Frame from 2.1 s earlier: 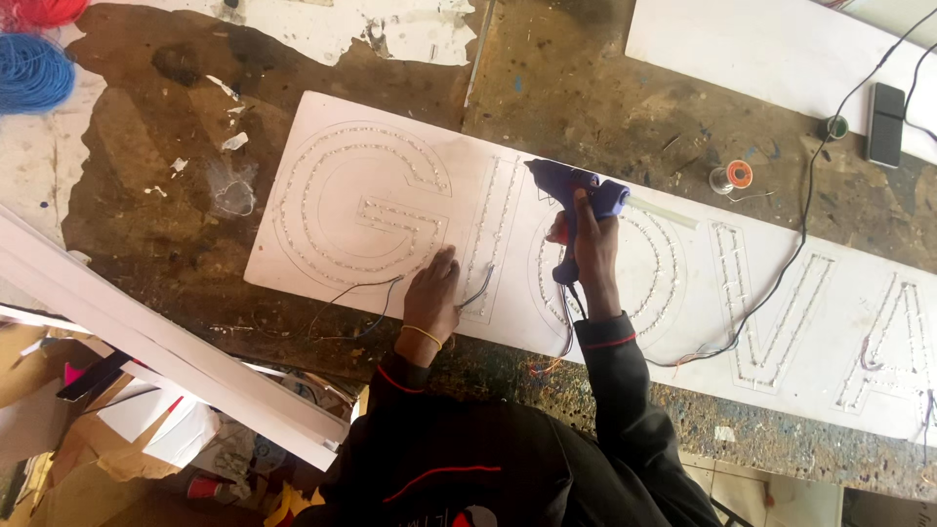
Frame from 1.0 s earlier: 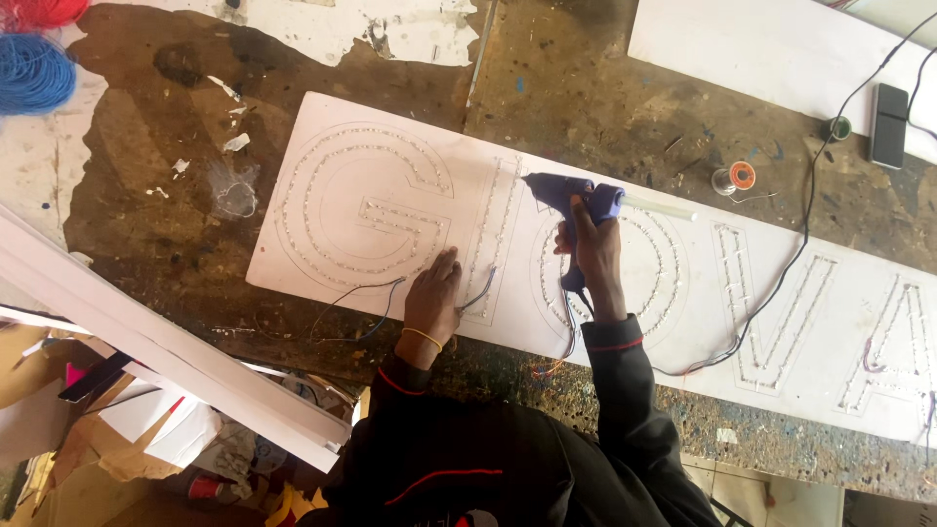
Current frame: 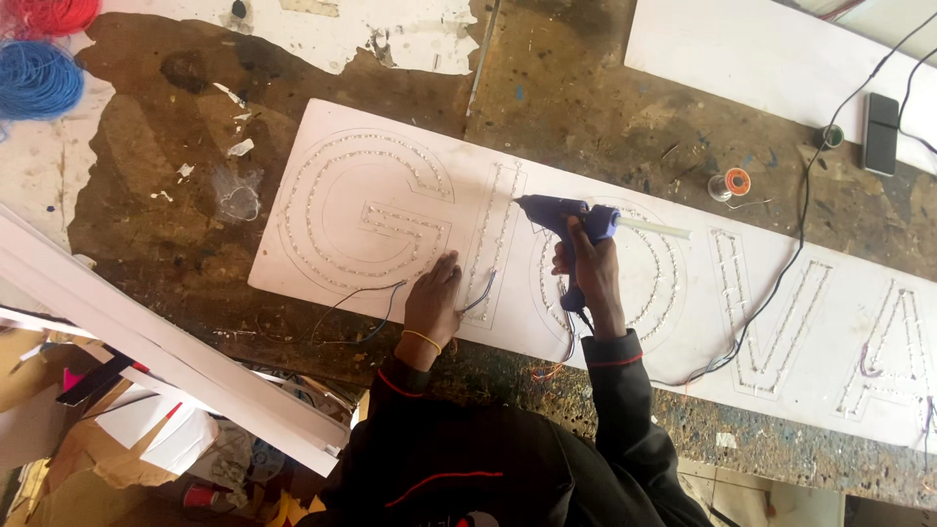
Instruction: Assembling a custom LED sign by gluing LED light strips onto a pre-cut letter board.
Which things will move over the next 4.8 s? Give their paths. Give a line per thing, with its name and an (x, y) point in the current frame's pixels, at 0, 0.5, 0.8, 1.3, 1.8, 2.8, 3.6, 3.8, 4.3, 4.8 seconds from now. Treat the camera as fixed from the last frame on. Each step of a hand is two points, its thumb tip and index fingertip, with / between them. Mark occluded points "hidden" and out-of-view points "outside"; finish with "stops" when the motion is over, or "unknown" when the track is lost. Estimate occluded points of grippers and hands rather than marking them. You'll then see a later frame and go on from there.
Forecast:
blue hot glue gun: (567, 215) (546, 205) (554, 212) (571, 229) (558, 244) (572, 265) (543, 234) (544, 235) (567, 244) (566, 247)
right hand: (572, 217)/(563, 234) (549, 204)/(542, 219) (557, 210)/(545, 231) (542, 283)/(556, 231) (531, 307)/(542, 246) (556, 284)/(552, 277) (540, 245)/(532, 262) (538, 243)/(531, 260) (562, 249)/(554, 262) (562, 248)/(550, 264)

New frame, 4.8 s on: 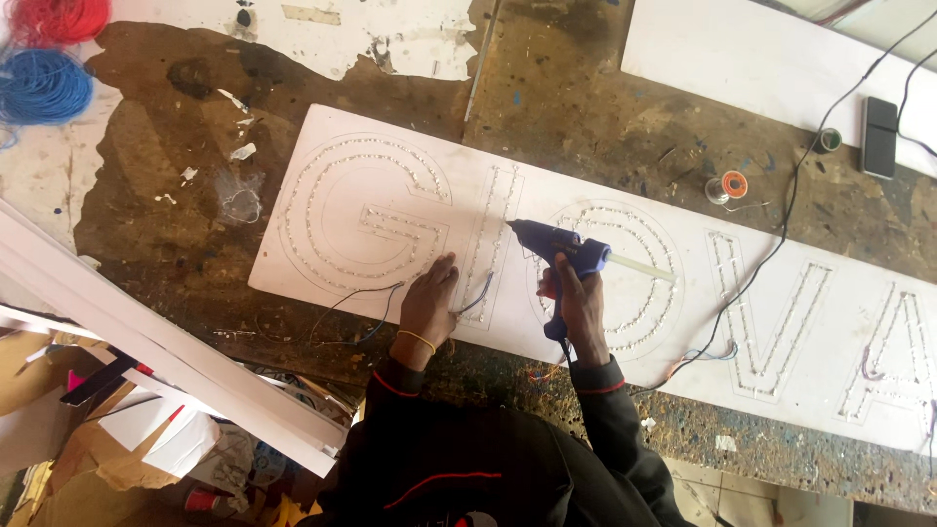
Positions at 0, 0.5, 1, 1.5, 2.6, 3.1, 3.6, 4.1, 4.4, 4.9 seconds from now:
blue hot glue gun: (562, 246) (577, 257) (591, 289) (582, 302) (694, 338) (735, 355) (700, 343) (681, 359) (669, 355) (716, 331)
left hand: (454, 317)/(456, 271) (453, 319)/(455, 272) (454, 319)/(454, 274) (475, 320)/(465, 294) (680, 343)/(681, 331) (753, 366)/(725, 320) (682, 353)/(680, 337) (680, 361)/(669, 348) (658, 358)/(645, 341) (691, 382)/(684, 353)
right hand: (557, 247)/(547, 264) (572, 263)/(559, 280) (596, 296)/(578, 295) (590, 335)/(581, 316) (673, 381)/(668, 353) (725, 386)/(740, 346) (714, 362)/(734, 330) (712, 378)/(724, 361) (707, 381)/(716, 356) (707, 362)/(702, 346)

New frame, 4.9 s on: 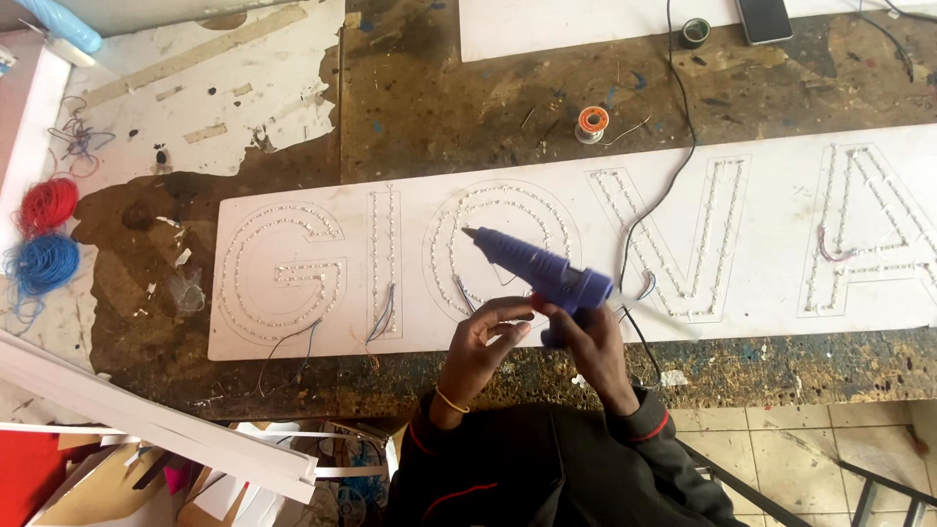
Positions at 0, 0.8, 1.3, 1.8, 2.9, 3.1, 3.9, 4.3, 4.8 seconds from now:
blue hot glue gun: (549, 274) (533, 287) (522, 287) (521, 287) (541, 274) (544, 276) (565, 275) (562, 277) (494, 284)
left hand: (529, 331)/(529, 304) (497, 305)/(511, 295) (485, 299)/(497, 286) (493, 301)/(499, 290) (484, 299)/(488, 302) (489, 299)/(494, 305) (526, 331)/(526, 322) (482, 338)/(469, 339) (463, 336)/(438, 319)
right hand: (543, 307)/(547, 293) (537, 299)/(538, 319) (520, 349)/(526, 300) (523, 326)/(516, 307) (563, 304)/(549, 284) (564, 306)/(550, 283) (585, 310)/(563, 285) (579, 297)/(571, 284) (485, 298)/(499, 289)

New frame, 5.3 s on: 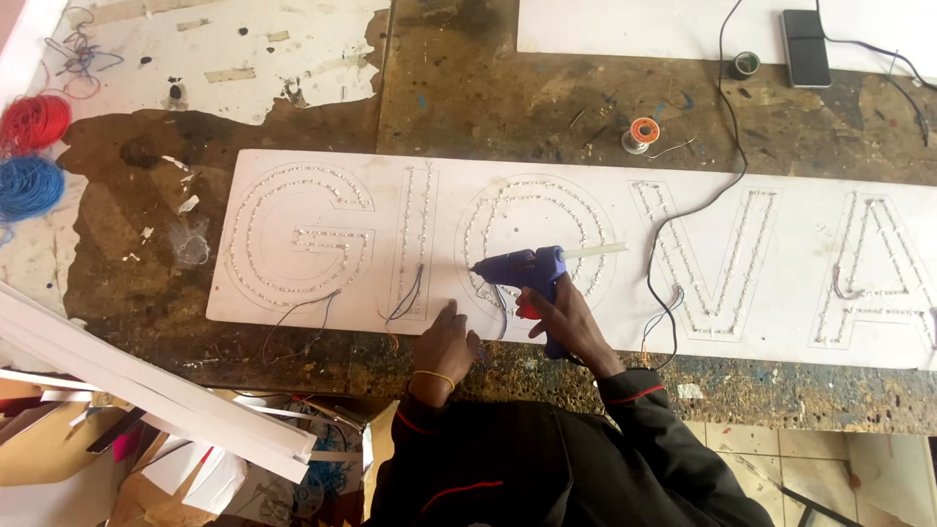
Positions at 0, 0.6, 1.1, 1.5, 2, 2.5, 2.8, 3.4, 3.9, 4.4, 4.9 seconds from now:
blue hot glue gun: (527, 269) (520, 268) (582, 270) (613, 305) (608, 321) (608, 317) (607, 317) (630, 305) (595, 305) (595, 300) (668, 284)
left hand: (474, 333)/(464, 319) (474, 331)/(464, 322) (478, 333)/(463, 325) (485, 330)/(466, 325) stops
right hand: (521, 289)/(538, 272) (516, 288)/(530, 270) (575, 285)/(587, 272) (603, 317)/(618, 307) (603, 338)/(619, 327) (601, 337)/(619, 331) (600, 336)/(616, 332) (614, 317)/(625, 315) (592, 321)/(603, 323) (588, 316)/(598, 321) (678, 296)/(666, 294)

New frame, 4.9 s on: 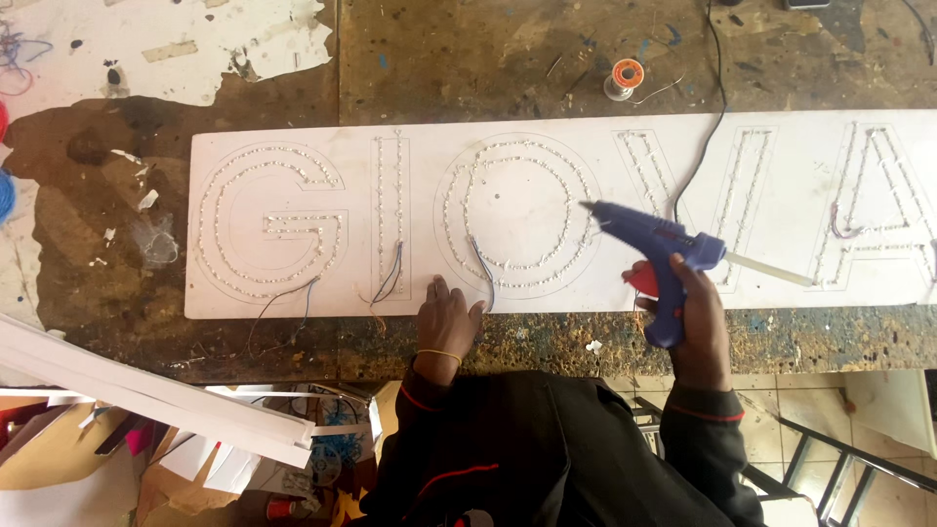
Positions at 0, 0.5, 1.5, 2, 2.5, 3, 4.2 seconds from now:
blue hot glue gun: (662, 244) (637, 198) (623, 185) (601, 250) (607, 251) (637, 192) (613, 187)
left hand: (483, 304)/(454, 300) (482, 308)/(452, 303) (483, 307)/(453, 305) (536, 280)/(528, 249) (539, 297)/(559, 252) (460, 288)/(437, 266) (474, 291)/(445, 285)
right hand: (672, 257)/(660, 255) (627, 207)/(627, 211) (604, 195)/(595, 215) (603, 264)/(600, 259) (593, 267)/(600, 258) (627, 202)/(629, 204) (606, 199)/(607, 203)

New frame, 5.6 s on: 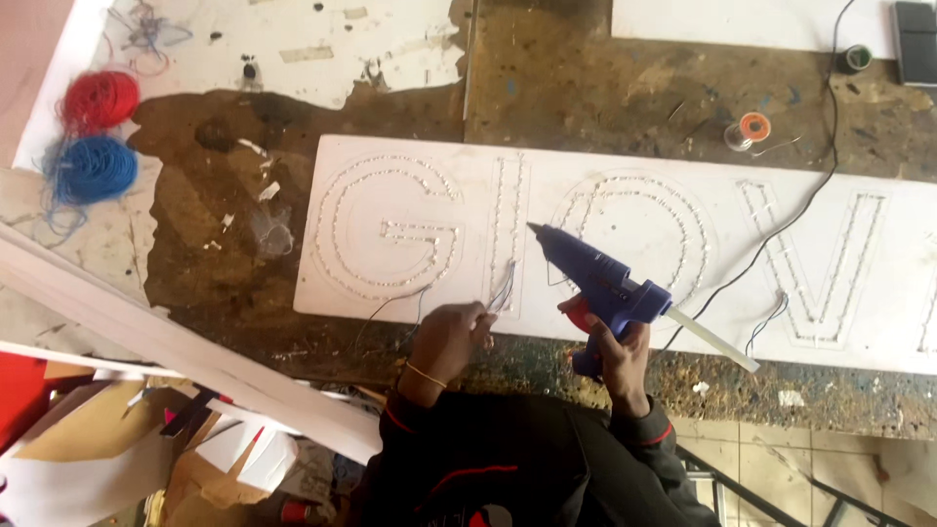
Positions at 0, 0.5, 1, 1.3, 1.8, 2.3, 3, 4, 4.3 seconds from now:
blue hot glue gun: (603, 283) (494, 297) (487, 292) stops
left hand: (492, 317)/(482, 322) (424, 302)/(412, 304) (432, 296)/(426, 298) stops
right hand: (573, 299)/(592, 295) (470, 319)/(483, 304) (479, 308)/(484, 310) (473, 305)/(478, 317) (476, 305)/(488, 307) (475, 302)/(486, 308) (475, 303)/(491, 305) (480, 301)/(490, 322) (479, 300)/(487, 319)

